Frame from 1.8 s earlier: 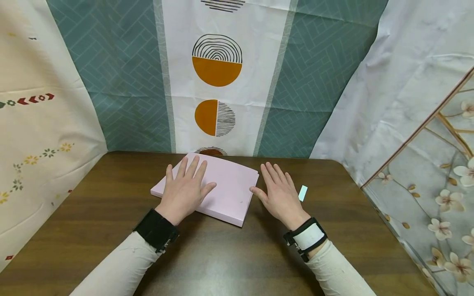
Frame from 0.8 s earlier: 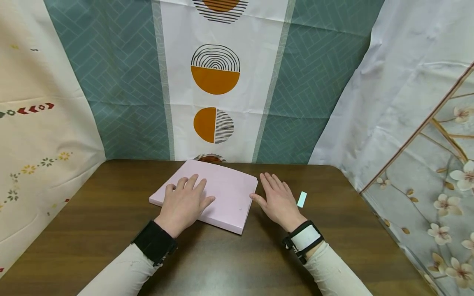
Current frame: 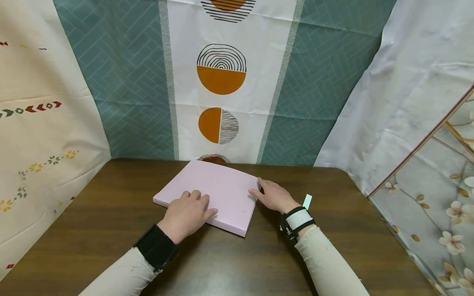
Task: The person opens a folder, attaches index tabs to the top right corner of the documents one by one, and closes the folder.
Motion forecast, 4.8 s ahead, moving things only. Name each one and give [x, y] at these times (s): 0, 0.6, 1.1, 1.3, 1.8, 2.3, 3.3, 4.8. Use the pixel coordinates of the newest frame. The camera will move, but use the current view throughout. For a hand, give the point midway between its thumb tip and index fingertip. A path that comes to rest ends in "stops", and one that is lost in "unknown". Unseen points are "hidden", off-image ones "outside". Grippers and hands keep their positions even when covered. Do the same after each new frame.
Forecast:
pink folder with documents: [211, 196] [212, 198] [214, 201] [214, 202] [218, 205] [221, 208] [226, 207] [232, 202]
left hand: [207, 208] [207, 211] [207, 211] [208, 212] [206, 212] [207, 211] [209, 205] [231, 231]
right hand: [252, 185] [252, 193] [256, 207] [257, 210] [262, 216] [260, 212] [262, 219] [264, 209]

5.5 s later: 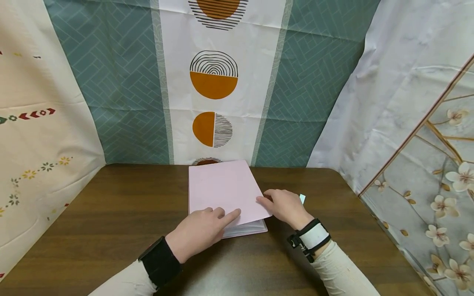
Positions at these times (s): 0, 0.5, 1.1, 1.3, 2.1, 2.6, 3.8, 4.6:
pink folder with documents: [226, 198] [224, 194] [225, 197] [223, 198] [204, 194] [194, 194] [191, 200] [187, 205]
left hand: [229, 223] [227, 216] [210, 206] [200, 200] [156, 206] [140, 215] [191, 214] [191, 211]
right hand: [258, 201] [259, 191] [246, 218] [247, 220] [248, 220] stops

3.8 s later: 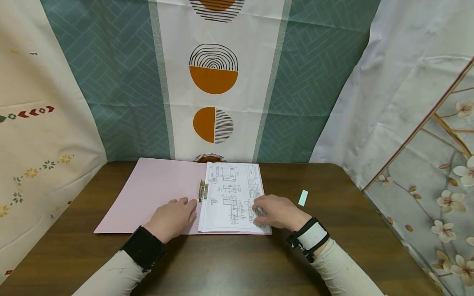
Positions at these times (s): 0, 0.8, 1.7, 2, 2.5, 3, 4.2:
pink folder with documents: [193, 197] [188, 202] [186, 202] [185, 202] [186, 201] [186, 202] [184, 206]
left hand: [192, 211] [192, 208] [202, 202] [198, 205] [199, 205] [200, 204] [204, 206]
right hand: [252, 218] [253, 219] [254, 213] [263, 207] [287, 197] [301, 202] [303, 208]

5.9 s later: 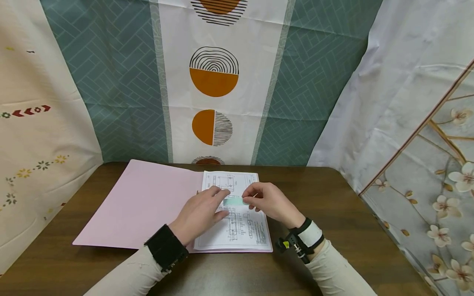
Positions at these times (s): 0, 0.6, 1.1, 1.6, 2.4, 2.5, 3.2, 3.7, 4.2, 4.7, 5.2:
light blue index tab pad: [234, 201] [232, 203] [234, 204] [233, 204] [235, 207] [235, 207] [235, 209] [235, 209] [235, 211] [235, 212] [234, 215]
left hand: [226, 205] [227, 208] [227, 209] [226, 211] [228, 211] [228, 212] [228, 213] [229, 214] [228, 217] stops

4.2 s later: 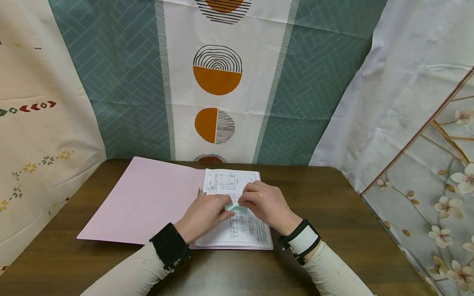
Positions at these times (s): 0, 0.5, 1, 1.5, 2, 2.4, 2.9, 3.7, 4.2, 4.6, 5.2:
light blue index tab pad: [237, 209] [237, 210] [236, 213] [237, 216] [237, 236] [236, 251] [234, 256] stops
single light blue index tab: [236, 204] [237, 204] [238, 197] [239, 194] [239, 192] [240, 192] [240, 191] [254, 188] [255, 182] [255, 177] [254, 172]
left hand: [230, 214] [230, 215] [229, 216] [231, 217] [231, 239] [229, 253] [227, 258] [220, 216] [214, 212] stops
right hand: [238, 205] [239, 203] [246, 196] [247, 194] [248, 193] [249, 193] [249, 191] [260, 188] [261, 183] [261, 176] [258, 172]

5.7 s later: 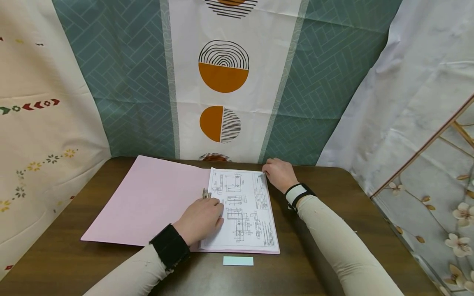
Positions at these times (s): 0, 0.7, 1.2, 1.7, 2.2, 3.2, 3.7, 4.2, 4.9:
left hand: [219, 216] [219, 216] [220, 216] [237, 207] [259, 189] [259, 184] [261, 187] [259, 184] [252, 194]
right hand: [264, 172] [264, 176] [265, 180] [266, 181] [266, 182] [267, 182] [267, 181] [267, 182] [268, 188]

